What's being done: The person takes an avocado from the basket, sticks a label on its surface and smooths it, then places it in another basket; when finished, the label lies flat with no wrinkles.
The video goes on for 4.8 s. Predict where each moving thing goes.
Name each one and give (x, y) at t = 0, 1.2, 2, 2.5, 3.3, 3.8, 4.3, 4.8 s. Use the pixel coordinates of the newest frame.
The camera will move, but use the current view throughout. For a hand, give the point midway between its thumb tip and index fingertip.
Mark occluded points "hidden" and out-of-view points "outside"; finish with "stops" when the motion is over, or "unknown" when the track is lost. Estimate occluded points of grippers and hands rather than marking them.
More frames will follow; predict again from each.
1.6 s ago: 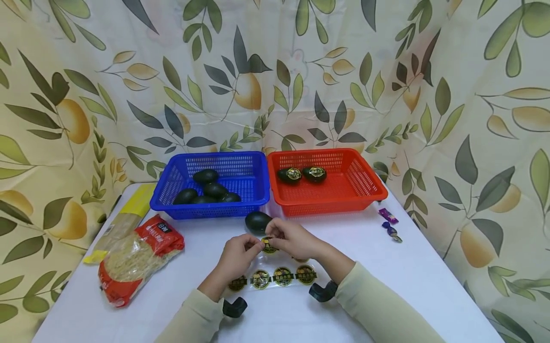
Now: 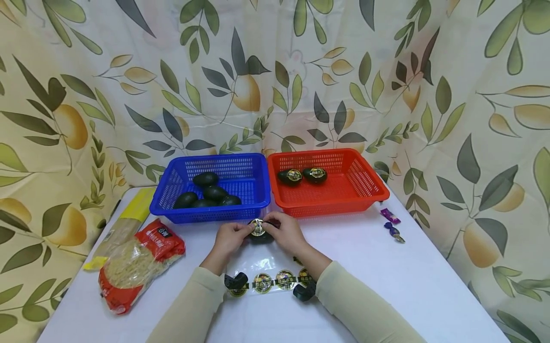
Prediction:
dark green avocado: (260, 232) (262, 231) (263, 229) (294, 233) (343, 177) (338, 166) (335, 173) (337, 174)
round gold and black label: (258, 227) (258, 229) (261, 228) (293, 231) (340, 173) (337, 164) (333, 172) (335, 171)
left hand: (262, 229) (263, 224) (262, 227) (280, 227) (299, 208) (296, 208) (296, 207) (285, 214)
right hand: (272, 223) (266, 229) (268, 230) (299, 234) (347, 176) (346, 168) (341, 173) (328, 156)

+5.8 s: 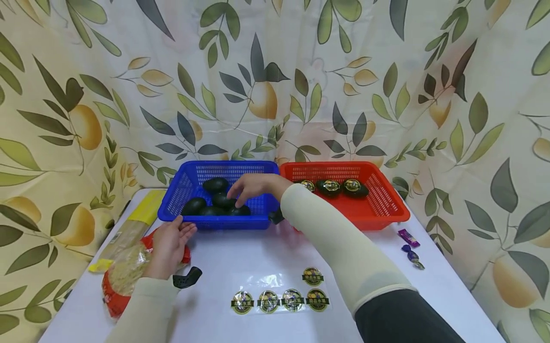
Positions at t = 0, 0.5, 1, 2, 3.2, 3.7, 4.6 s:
dark green avocado: (240, 211) (239, 210) (242, 208) (261, 225) (266, 236) stops
left hand: (190, 216) (191, 215) (191, 215) (192, 217) (192, 216) (270, 261) (312, 278)
right hand: (242, 202) (243, 212) (244, 210) (271, 224) (280, 234) (311, 249) (327, 272)

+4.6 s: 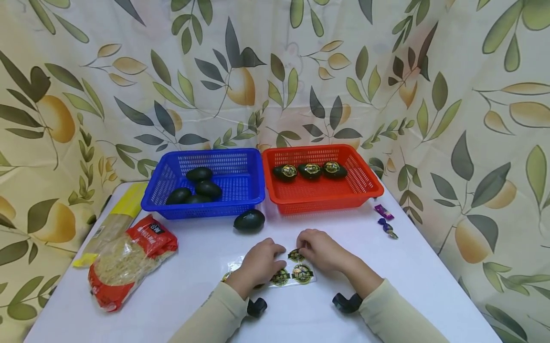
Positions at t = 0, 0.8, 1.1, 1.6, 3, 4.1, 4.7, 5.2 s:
dark green avocado: (249, 221) (249, 221) (249, 221) (251, 222) (252, 227) (254, 228) (292, 239) (303, 177)
round gold and black label: (297, 254) (264, 231) (253, 219) (250, 218) (252, 222) (254, 226) (295, 237) (303, 174)
left hand: (295, 257) (268, 236) (256, 222) (253, 219) (258, 218) (250, 221) (281, 215) (291, 203)
right hand: (309, 250) (279, 225) (271, 219) (268, 216) (260, 219) (261, 227) (300, 235) (310, 177)

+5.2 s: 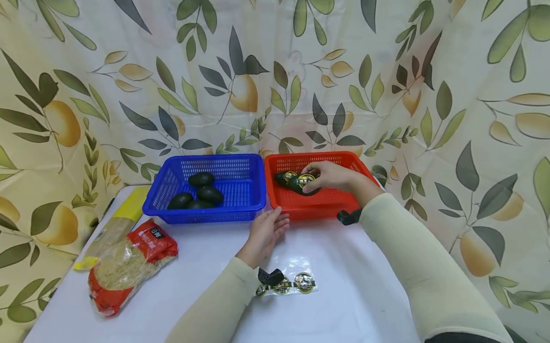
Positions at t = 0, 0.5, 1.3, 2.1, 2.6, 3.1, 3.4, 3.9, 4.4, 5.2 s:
dark green avocado: (304, 184) (293, 179) (288, 192) stops
dark green avocado: (210, 195) (210, 195) (210, 195) (210, 195) (210, 195) (210, 195) (209, 196) (217, 182) (240, 191) (253, 228)
round gold and black label: (305, 180) (291, 177) (288, 189) (290, 187) stops
left hand: (292, 210) (291, 208) (289, 208) (189, 209) (178, 209) stops
right hand: (312, 184) (299, 180) (297, 190) (248, 173) (218, 182) (213, 188) (213, 191) (219, 179) (246, 192) (262, 230)

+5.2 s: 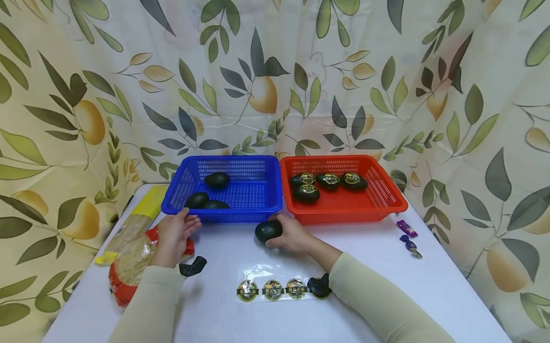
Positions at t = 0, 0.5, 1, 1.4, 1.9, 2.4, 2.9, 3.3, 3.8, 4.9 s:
round gold and black label: (247, 290) (247, 290) (247, 290) (247, 290) (247, 290) (248, 291) (258, 274) (266, 257) (270, 229) (265, 231)
left hand: (196, 208) (197, 208) (204, 213) (247, 273) (253, 286) (252, 287) (260, 278) (267, 260) (273, 231) (269, 232)
right hand: (277, 233) (278, 229) (281, 230) (269, 267) (254, 289) (255, 285) (265, 264) (276, 249) (287, 232) (281, 231)

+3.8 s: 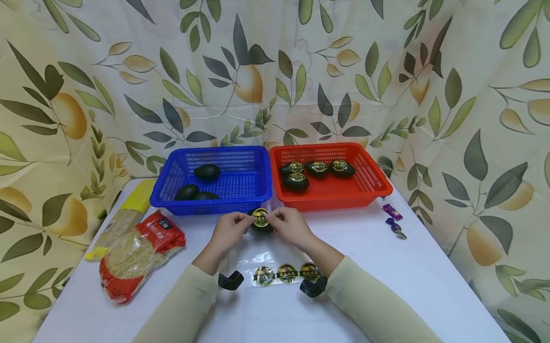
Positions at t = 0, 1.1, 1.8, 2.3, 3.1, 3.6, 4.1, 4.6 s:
dark green avocado: (260, 222) (257, 226) (260, 225) (260, 225) (260, 227) (312, 211) (319, 169) (320, 173)
round gold and black label: (260, 218) (255, 221) (259, 219) (256, 222) (258, 227) (313, 210) (315, 167) (317, 173)
left hand: (263, 221) (259, 221) (267, 217) (264, 216) (256, 220) (286, 212) (296, 204) (296, 202)
right hand: (277, 220) (271, 220) (269, 218) (265, 222) (265, 228) (316, 210) (323, 168) (324, 174)

